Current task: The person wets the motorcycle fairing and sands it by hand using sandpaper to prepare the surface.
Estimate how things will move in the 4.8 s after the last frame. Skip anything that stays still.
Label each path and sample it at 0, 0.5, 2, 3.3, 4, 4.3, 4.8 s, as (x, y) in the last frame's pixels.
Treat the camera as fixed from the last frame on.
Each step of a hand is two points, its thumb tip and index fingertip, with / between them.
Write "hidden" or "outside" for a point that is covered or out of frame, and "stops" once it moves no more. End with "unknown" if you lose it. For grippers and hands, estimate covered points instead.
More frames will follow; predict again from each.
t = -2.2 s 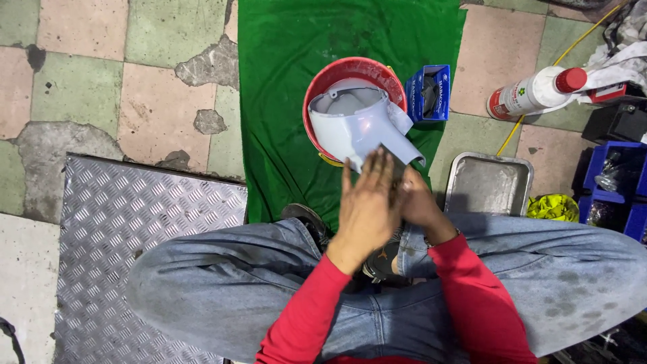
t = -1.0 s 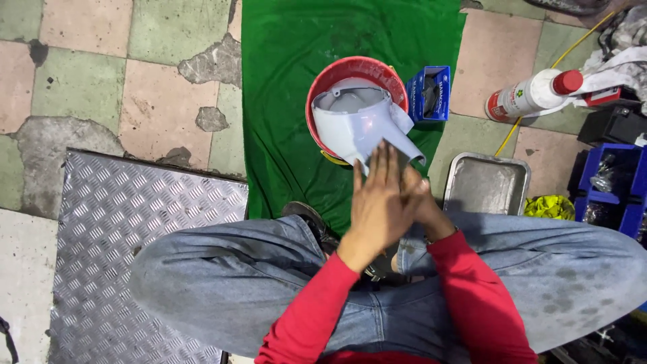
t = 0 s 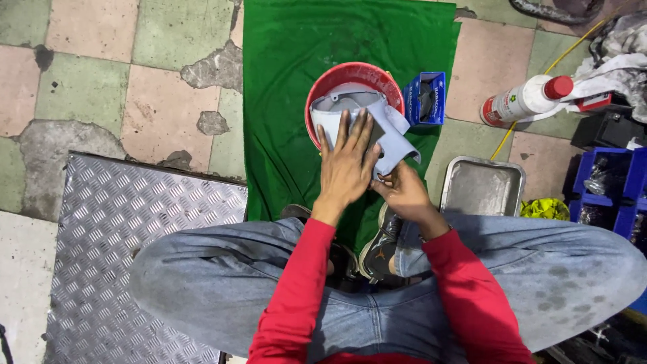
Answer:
dark sandpaper piece: (366, 130) (366, 122) (366, 126) (356, 111) (363, 129) (362, 112) (359, 112)
left hand: (379, 149)/(372, 118) (380, 141)/(373, 110) (380, 145)/(373, 115) (379, 140)/(372, 111) (372, 150)/(374, 124) (375, 133)/(375, 106) (377, 138)/(372, 109)

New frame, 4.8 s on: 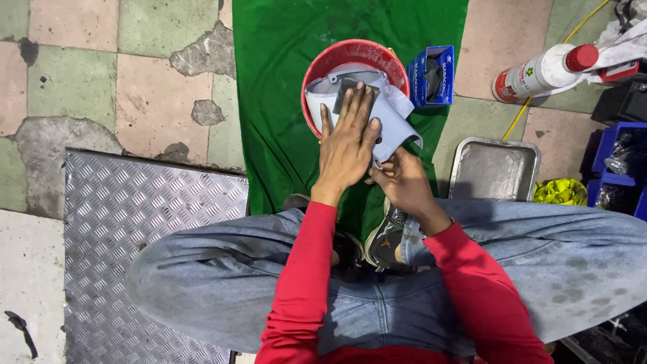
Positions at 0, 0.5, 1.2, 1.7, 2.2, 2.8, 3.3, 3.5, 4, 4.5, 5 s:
dark sandpaper piece: (356, 98) (354, 101) (358, 127) (362, 126) (363, 100) (336, 83) (344, 108) (347, 112) (348, 102) (342, 71) (361, 92)
left hand: (376, 126)/(369, 94) (375, 128)/(367, 95) (366, 148)/(367, 118) (373, 145)/(374, 114) (364, 130)/(374, 93) (333, 75)/(340, 70) (332, 116)/(338, 113) (332, 128)/(342, 119) (344, 115)/(342, 116) (334, 66)/(346, 67) (356, 98)/(364, 87)

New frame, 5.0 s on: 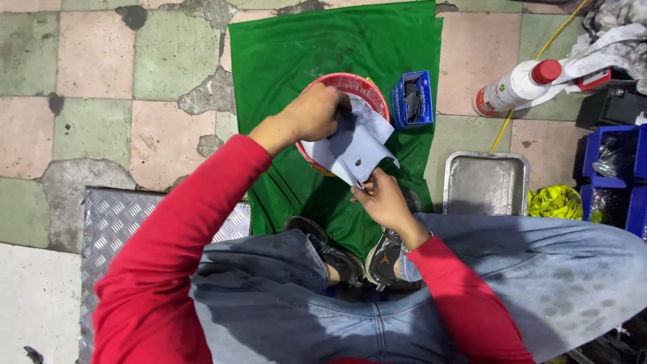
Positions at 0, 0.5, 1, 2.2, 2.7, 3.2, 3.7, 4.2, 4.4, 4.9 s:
pale blue-gray motorcycle fairing: (346, 138) (343, 132) (342, 137) (332, 134) (313, 112) (312, 111) (308, 118) stops
dark sandpaper piece: (343, 116) (371, 158) (367, 168) (343, 145) (305, 109) (304, 106) (321, 116) (316, 128) (323, 119) (329, 102)
left hand: (339, 122)/(346, 112) (354, 184)/(371, 149) (343, 209)/(366, 166) (367, 199)/(342, 177) (258, 119)/(263, 114) (278, 116)/(285, 123) (285, 125)/(279, 120) (283, 123)/(282, 124) stops
right hand: (350, 189)/(357, 182) (364, 190)/(364, 186) (358, 192)/(363, 183) (361, 153)/(354, 136) (300, 186)/(299, 150) (304, 140)/(294, 107) (329, 175)/(313, 118) (321, 176)/(306, 123) (329, 169)/(311, 116) (340, 152)/(318, 102)

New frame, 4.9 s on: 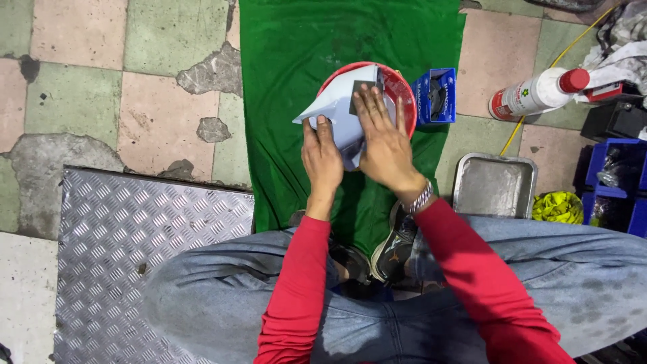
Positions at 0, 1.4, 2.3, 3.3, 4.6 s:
dark sandpaper piece: (365, 98) (410, 111) hidden (385, 88) (371, 122)
right hand: (370, 151)/(354, 97) (412, 124)/(399, 108) (376, 112)/(367, 100) (382, 97)/(375, 87) (366, 149)/(360, 117)

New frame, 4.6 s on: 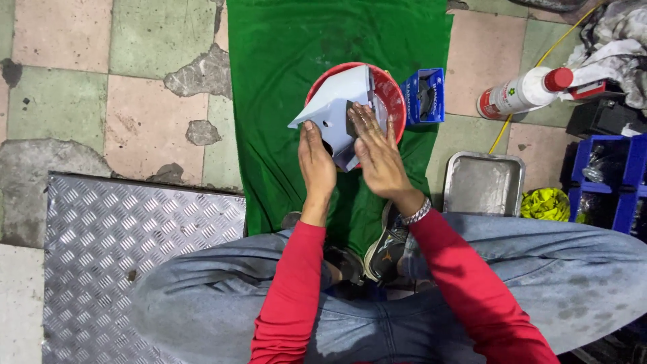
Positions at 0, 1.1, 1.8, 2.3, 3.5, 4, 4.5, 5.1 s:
dark sandpaper piece: (359, 118) (355, 127) (355, 119) (349, 99) (346, 128) (352, 109) (342, 109) (342, 121)
left hand: (309, 122)/(311, 118) (324, 120)/(317, 122) (326, 124)/(330, 128) (324, 127)/(334, 131) (323, 130)/(335, 136) (319, 128)/(335, 135) (318, 130)/(336, 135) (322, 127)/(338, 143)
right hand: (355, 146)/(348, 114) (357, 143)/(346, 114) (354, 145)/(344, 117) (347, 125)/(339, 103) (357, 138)/(336, 125) (357, 128)/(344, 113) (346, 121)/(333, 108) (345, 135)/(331, 120)

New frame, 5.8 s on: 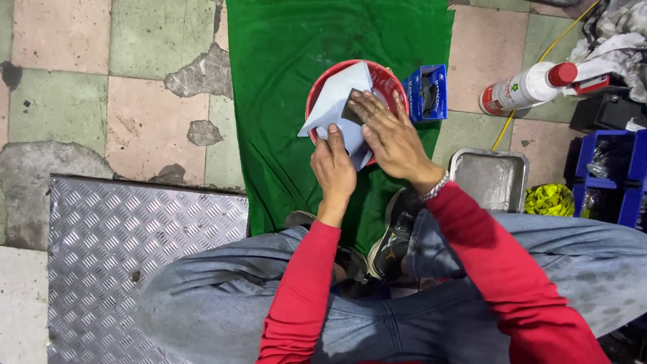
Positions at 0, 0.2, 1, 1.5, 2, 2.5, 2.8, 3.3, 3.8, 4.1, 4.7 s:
dark sandpaper piece: (359, 107) (353, 131) (370, 93) (360, 129) (360, 93) (362, 96) (368, 108) (364, 107) (362, 96) (367, 106) (364, 94)
right hand: (365, 126)/(350, 103) (365, 139)/(342, 124) (367, 127)/(351, 103) (375, 154)/(352, 134) (358, 123)/(351, 94) (358, 126)/(357, 96) (357, 136)/(361, 106) (353, 120)/(360, 95) (361, 123)/(358, 95) (361, 134)/(362, 107) (366, 107)/(365, 83)

